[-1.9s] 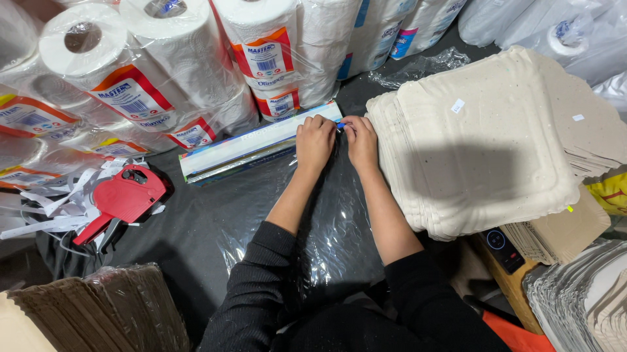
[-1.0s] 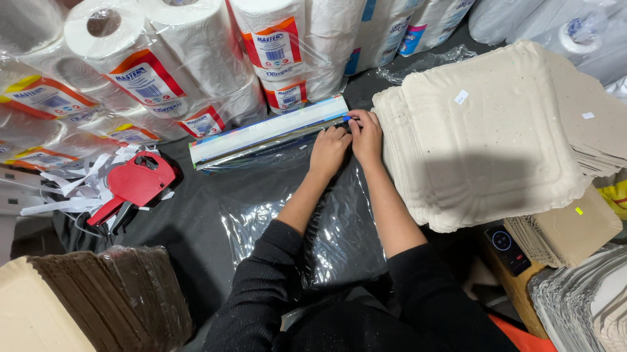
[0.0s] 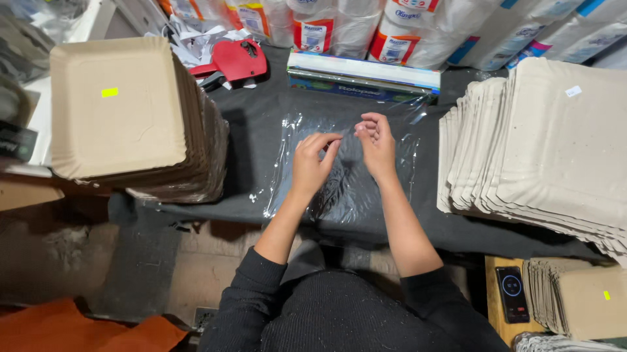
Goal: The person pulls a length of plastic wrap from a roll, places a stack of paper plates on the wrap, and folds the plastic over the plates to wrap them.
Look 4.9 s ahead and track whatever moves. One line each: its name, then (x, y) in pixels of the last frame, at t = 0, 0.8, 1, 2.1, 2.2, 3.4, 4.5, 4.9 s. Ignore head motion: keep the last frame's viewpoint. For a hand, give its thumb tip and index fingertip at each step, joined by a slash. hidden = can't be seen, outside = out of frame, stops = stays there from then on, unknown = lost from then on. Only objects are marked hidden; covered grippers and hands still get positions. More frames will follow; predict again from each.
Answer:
stack of brown paper plates: (118, 108) (118, 108) (118, 108) (135, 107) (137, 107) (243, 92) (277, 126) (266, 116)
left hand: (339, 142)/(342, 137) (66, 191)/(66, 184) (17, 141)/(17, 120) (6, 110)/(78, 99) (6, 111)/(74, 98) (162, 82)/(189, 74) (234, 161)/(231, 142) (237, 151)/(235, 134)
right hand: (361, 125)/(364, 116) (216, 124)/(216, 114) (196, 114)/(201, 102) (177, 111)/(171, 97) (183, 115)/(181, 100) (284, 119)/(292, 87) (317, 144)/(300, 132) (296, 148)/(292, 117)

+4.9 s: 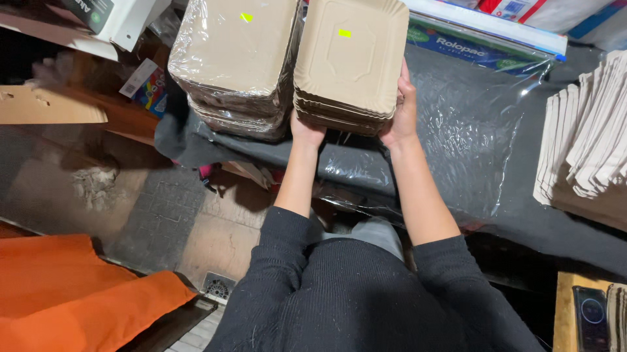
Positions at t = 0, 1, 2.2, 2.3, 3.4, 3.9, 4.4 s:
stack of brown paper plates: (351, 55) (340, 55) (459, 108) (460, 108) (464, 101) stops
left hand: (307, 92)/(309, 73) (296, 91)/(308, 77) (417, 94)/(418, 94) (418, 94)/(418, 93) (439, 80)/(427, 65) (431, 102)/(428, 59) (432, 98)/(435, 53)
right hand: (400, 78)/(394, 48) (391, 75)/(388, 51) (509, 127)/(502, 108) (509, 126)/(502, 108) (500, 104)/(505, 93) (483, 110)/(515, 76) (452, 109)/(459, 80)

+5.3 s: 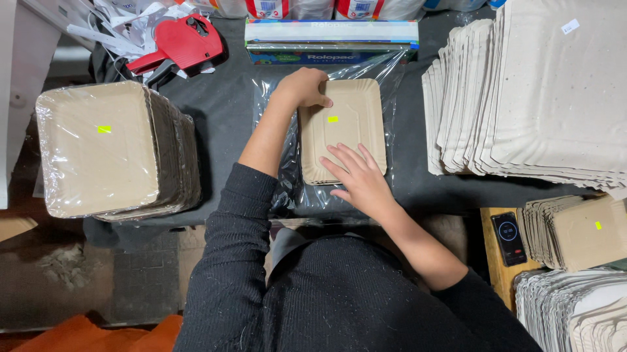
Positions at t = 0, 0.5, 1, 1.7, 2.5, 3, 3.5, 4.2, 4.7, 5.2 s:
stack of brown paper plates: (342, 131) (343, 130) (341, 132) (341, 132) (342, 133) (340, 132) (341, 131) (342, 130) (345, 133) (346, 146)
left hand: (332, 103)/(325, 84) (342, 101)/(327, 87) (312, 98)/(290, 76) (297, 125)/(297, 104) (291, 130)/(298, 107) (295, 129)/(298, 107) (293, 129)/(298, 109) (297, 128)/(299, 109) (299, 131)/(301, 113) (299, 143)/(303, 124)
right hand: (333, 194)/(319, 158) (331, 184)/(325, 156) (382, 135)/(392, 107) (385, 123)/(374, 108) (391, 120)/(376, 105) (386, 125)/(373, 117) (390, 126)/(377, 116) (385, 125)/(368, 125) (389, 128)/(371, 128) (391, 143)/(374, 141)

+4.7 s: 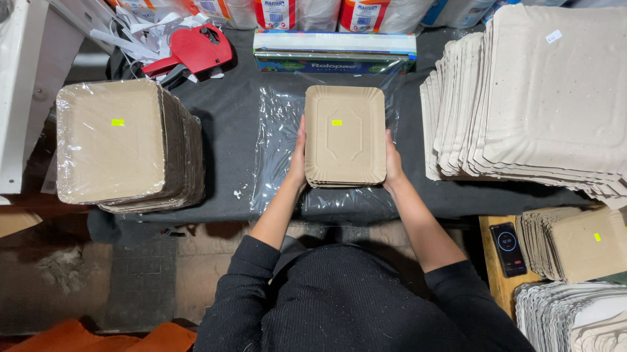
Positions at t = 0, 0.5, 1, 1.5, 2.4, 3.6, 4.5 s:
stack of brown paper plates: (345, 135) (346, 148) (335, 140) stops
sheet of clear plastic wrap: (329, 194) (329, 194) (329, 194) (329, 194) (329, 194) (329, 194) (319, 203)
left hand: (301, 131)/(304, 114) (301, 141)/(305, 125) (290, 132)/(294, 114) (290, 135)/(292, 119) (289, 138)/(291, 122) (255, 194)/(259, 184) (268, 236)/(264, 230)
right hand: (387, 130)/(371, 132) (390, 146)/(374, 144) (378, 137)/(363, 136) (374, 140)/(360, 139) (375, 142)/(361, 139) (399, 195)/(393, 189) (362, 232)/(368, 222)

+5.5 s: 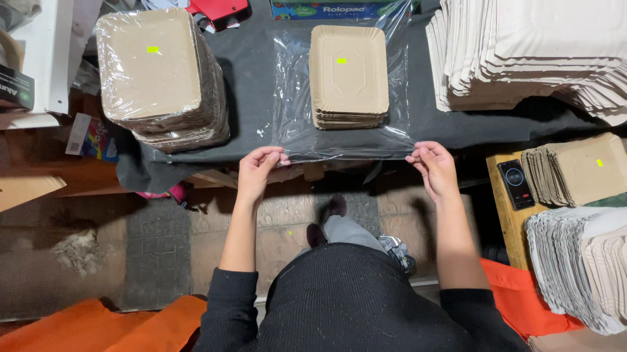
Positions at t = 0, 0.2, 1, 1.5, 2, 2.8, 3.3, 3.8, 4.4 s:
sheet of clear plastic wrap: (343, 136) (343, 129) (346, 87) (346, 86) (346, 88) (347, 121) (343, 136) (339, 139) (336, 117)
left hand: (278, 153)/(281, 147) (287, 149)/(279, 128) (284, 79)/(282, 78) (291, 89)/(289, 91) (290, 88)/(290, 92) (279, 156)/(277, 151) (276, 187)/(275, 181) (274, 198)/(273, 191) (280, 130)/(282, 120)
right hand: (421, 149)/(418, 143) (418, 142)/(420, 131) (417, 84)/(420, 83) (404, 91)/(404, 94) (403, 91)/(402, 92) (424, 152)/(429, 145) (406, 190)/(408, 182) (397, 197)/(400, 187) (417, 128)/(409, 126)

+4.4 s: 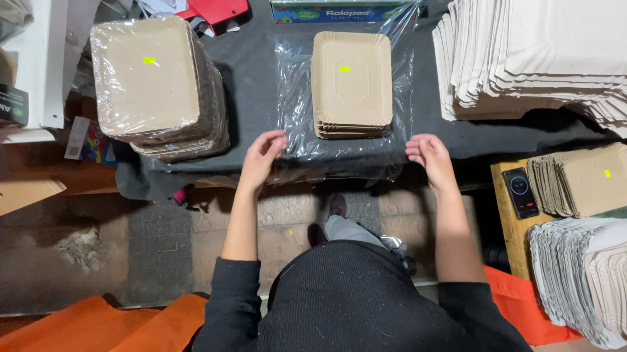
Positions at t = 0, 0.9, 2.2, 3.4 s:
left hand: (282, 143)/(283, 133) (319, 60)/(320, 79) (348, 27)/(341, 42) (361, 37)/(359, 50)
right hand: (422, 140)/(413, 138) (393, 69)/(384, 80) (395, 102)/(387, 96) (360, 119)/(367, 115)

